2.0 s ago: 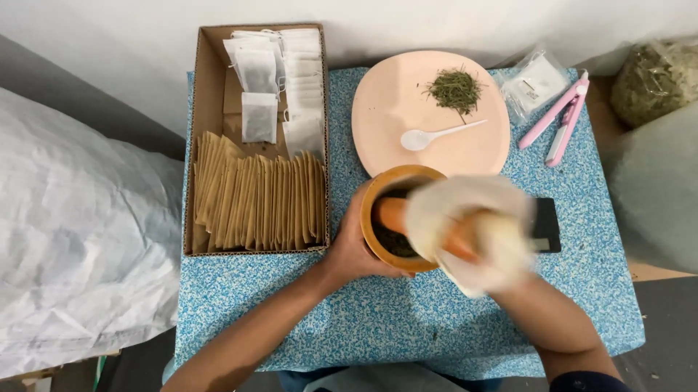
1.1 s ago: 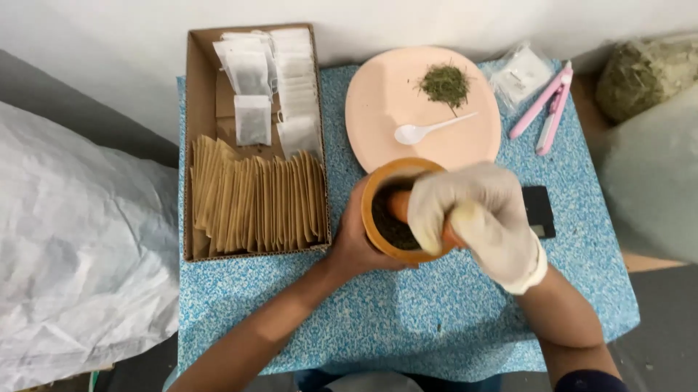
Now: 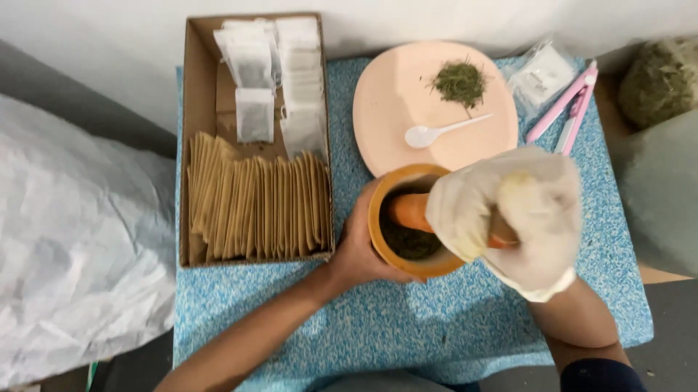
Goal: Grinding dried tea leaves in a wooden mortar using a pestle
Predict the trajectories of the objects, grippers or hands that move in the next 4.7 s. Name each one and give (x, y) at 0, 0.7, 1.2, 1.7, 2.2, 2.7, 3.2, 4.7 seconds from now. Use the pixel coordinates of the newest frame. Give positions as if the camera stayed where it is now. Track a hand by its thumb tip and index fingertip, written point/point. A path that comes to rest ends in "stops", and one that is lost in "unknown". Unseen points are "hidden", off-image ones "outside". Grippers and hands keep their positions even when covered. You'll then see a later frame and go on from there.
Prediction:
wooden pestle: (434, 217) (437, 204) (434, 212) (474, 240) (442, 220) (446, 209) (442, 209) (467, 201)
right hand: (512, 184)/(477, 253) (491, 213)/(478, 275) (466, 204)/(462, 255) (602, 237)/(551, 290) (488, 256)/(528, 255) (491, 230)/(509, 274) (471, 225)/(477, 250) (500, 192)/(526, 201)

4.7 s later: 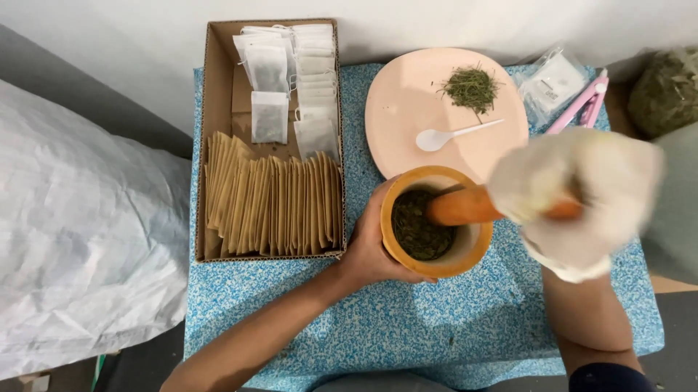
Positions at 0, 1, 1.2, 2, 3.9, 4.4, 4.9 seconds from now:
wooden pestle: (486, 204) (498, 221) (477, 210) (446, 217) (459, 218) (508, 233) (462, 217)
right hand: (520, 195)/(546, 205) (561, 262)/(567, 255) (519, 231)/(543, 240) (534, 256)/(523, 276) (517, 218)/(526, 242) (520, 278)/(561, 288) (497, 252)/(498, 266)

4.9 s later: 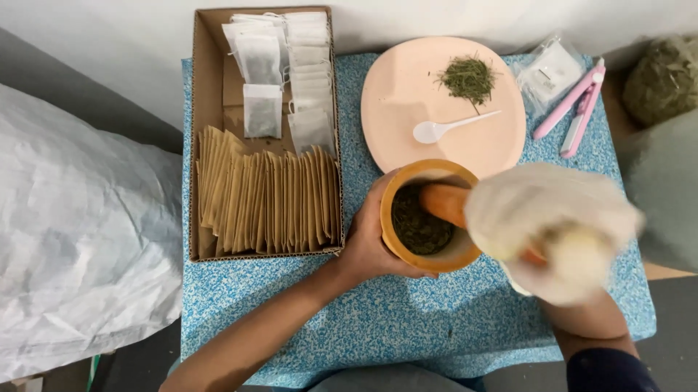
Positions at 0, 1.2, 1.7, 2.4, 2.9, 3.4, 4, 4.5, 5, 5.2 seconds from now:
wooden pestle: (464, 210) (481, 203) (491, 165) (498, 205) (469, 212) (475, 216) (480, 199) (475, 199) (469, 206) (466, 210)
left hand: (432, 276)/(401, 172) (432, 275)/(398, 172) (432, 266)/(400, 166) (450, 275)/(427, 167) (436, 280)/(403, 174) (433, 285)/(407, 179) (429, 284)/(407, 179) (430, 285)/(405, 174) (435, 270)/(407, 166) (429, 284)/(418, 182)
right hand: (500, 245)/(501, 259) (511, 253)/(530, 270) (581, 172)/(537, 230) (482, 224)/(469, 238) (511, 246)/(520, 267) (558, 229)/(496, 266) (568, 214)/(517, 264) (483, 195)/(453, 225) (514, 234)/(555, 237) (481, 265)/(525, 269)

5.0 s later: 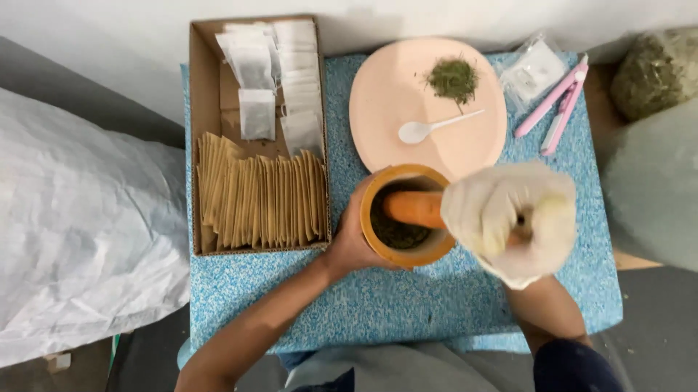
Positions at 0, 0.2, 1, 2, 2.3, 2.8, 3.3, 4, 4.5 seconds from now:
wooden pestle: (441, 211) (432, 218) (426, 240) (442, 238) (419, 241) (415, 225) (425, 224) (405, 229) (407, 229)
left hand: (407, 269)/(385, 176) (401, 281)/(395, 190) (409, 281)/(382, 181) (409, 269)/(380, 176) (414, 267)/(387, 178) (410, 283)/(383, 184) (410, 280)/(380, 178) (406, 286)/(386, 185) (412, 276)/(385, 180)
right hand: (479, 237)/(512, 241) (442, 266)/(479, 271) (441, 262)/(467, 293) (490, 269)/(495, 262) (459, 259)/(480, 279) (462, 229)/(446, 270) (478, 212)/(462, 283) (475, 245)/(442, 283) (476, 246)/(445, 289)

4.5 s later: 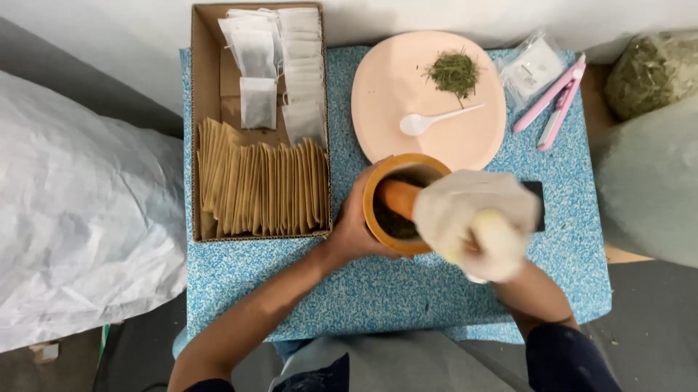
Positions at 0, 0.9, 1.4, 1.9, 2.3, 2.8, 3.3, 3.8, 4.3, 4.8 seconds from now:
wooden pestle: (418, 207) (426, 209) (427, 230) (430, 205) (430, 208) (425, 214) (428, 212) (434, 204) (430, 207) (433, 201)
right hand: (489, 221)/(452, 267) (490, 217)/(452, 273) (495, 245)/(447, 300) (471, 236)/(456, 267) (470, 209)/(463, 266) (488, 198)/(453, 258) (502, 197)/(455, 249) (438, 238)/(457, 251) (487, 241)/(426, 256) (479, 200)/(419, 233)

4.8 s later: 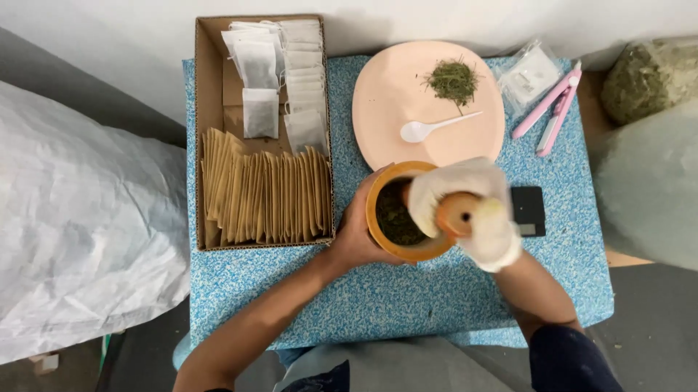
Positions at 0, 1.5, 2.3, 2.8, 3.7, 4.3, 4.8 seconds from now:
wooden pestle: (436, 206) (455, 207) (438, 211) (455, 203) (448, 217) (435, 215) (441, 226)
right hand: (483, 205)/(422, 237) (524, 235)/(515, 230) (496, 182)/(439, 219) (464, 231)/(451, 237) (480, 232)/(440, 245) (448, 242)/(447, 244) (474, 248)/(471, 259)

